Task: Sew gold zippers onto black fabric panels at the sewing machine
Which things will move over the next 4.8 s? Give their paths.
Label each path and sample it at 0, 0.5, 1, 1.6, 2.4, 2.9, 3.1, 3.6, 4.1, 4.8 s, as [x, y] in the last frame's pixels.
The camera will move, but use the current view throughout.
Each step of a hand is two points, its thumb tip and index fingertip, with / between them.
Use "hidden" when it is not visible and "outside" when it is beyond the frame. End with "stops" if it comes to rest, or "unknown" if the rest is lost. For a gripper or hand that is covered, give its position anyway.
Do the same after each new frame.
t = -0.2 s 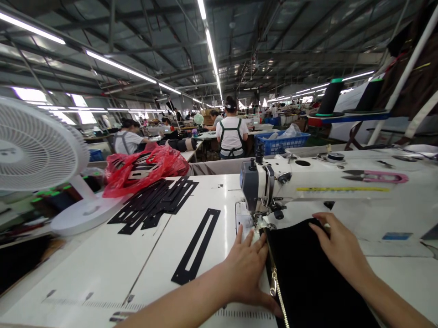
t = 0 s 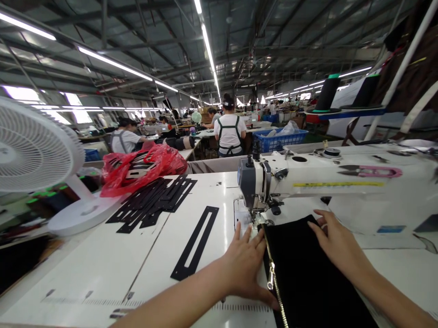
black fabric panel with gold zipper: [308, 273] [306, 272] [306, 276] [287, 248] [295, 280] [294, 273] [289, 263] [291, 260] [293, 257] [296, 257]
black slotted zipper frame strip: [196, 241] [196, 241] [196, 241] [196, 241] [196, 241] [196, 241] [200, 243] [206, 257] [210, 285] [261, 263]
left hand: [283, 312]/[274, 232] [283, 315]/[272, 233] [284, 321]/[279, 267] [270, 290]/[266, 237] [261, 234]/[255, 228] [232, 227]/[233, 218] [193, 284]/[200, 249] [204, 284]/[211, 272] [198, 318]/[206, 282] [256, 260]/[263, 253]
right hand: [309, 223]/[312, 214] [283, 248]/[274, 230] [275, 254]/[267, 232] [273, 274]/[265, 254] unknown

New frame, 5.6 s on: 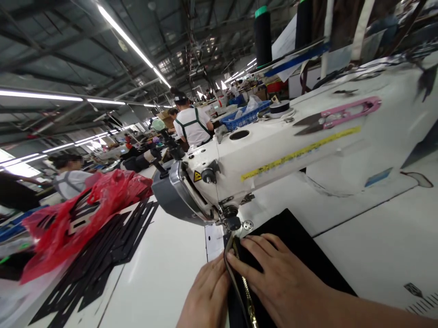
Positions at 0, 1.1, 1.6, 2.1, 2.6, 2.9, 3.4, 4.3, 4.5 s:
black fabric panel with gold zipper: [284, 264] [280, 257] [272, 243] [270, 237] [267, 234] [267, 234] [268, 235] [264, 237] [264, 233]
black slotted zipper frame strip: [239, 287] [246, 280] [244, 266] [243, 258] [242, 258] [243, 257] [243, 260] [239, 264] [239, 260]
left hand: [230, 287]/[239, 259] [234, 277]/[240, 261] [231, 253]/[236, 243] [230, 253]/[236, 243] [229, 251]/[236, 240] [228, 251]/[235, 242] [230, 251]/[236, 240] [228, 265]/[237, 256] [228, 254]/[236, 250]
right hand: [248, 286]/[229, 256] [265, 281]/[235, 257] [257, 259]/[231, 242] [259, 257]/[234, 236] [256, 253]/[225, 234] [255, 254]/[228, 234] [256, 257]/[228, 235] [260, 267]/[227, 245] [256, 257]/[227, 238]

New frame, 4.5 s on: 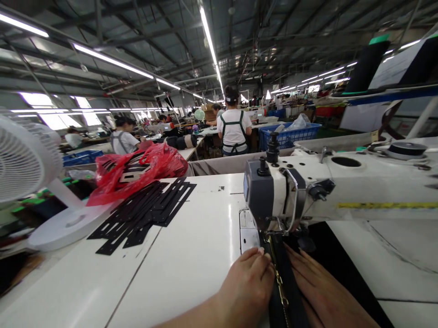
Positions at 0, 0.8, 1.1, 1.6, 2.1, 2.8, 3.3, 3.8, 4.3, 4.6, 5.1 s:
black fabric panel with gold zipper: [322, 268] [314, 259] [315, 259] [314, 266] [315, 264] [312, 244] [312, 236] [310, 236] stops
black slotted zipper frame strip: [281, 281] [279, 264] [280, 266] [281, 273] [278, 265] [275, 245] [275, 241] stops
left hand: [278, 271]/[279, 269] [270, 268]/[276, 254] [271, 265]/[274, 262] [274, 266]/[275, 264] [273, 286]/[277, 280] [270, 255]/[269, 255] [268, 250]/[267, 251] [267, 250]/[265, 254] stops
right hand: [300, 286]/[277, 253] [284, 268]/[272, 258] [286, 253]/[276, 254] [281, 236]/[282, 249] [316, 308]/[282, 286] [298, 264]/[275, 253] [292, 250]/[273, 244] [293, 247]/[277, 245] stops

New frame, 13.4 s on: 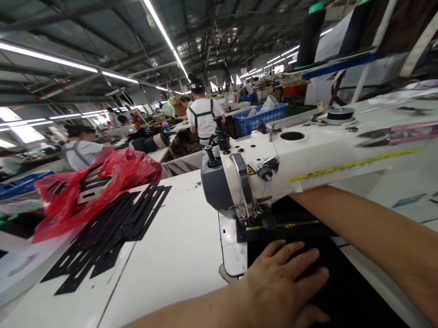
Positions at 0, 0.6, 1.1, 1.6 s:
black fabric panel with gold zipper: [308, 264] [303, 252] [298, 258] [297, 254]
left hand: [334, 321]/[332, 275] [335, 309]/[328, 265] [241, 233]/[244, 233] [245, 240]/[247, 242]

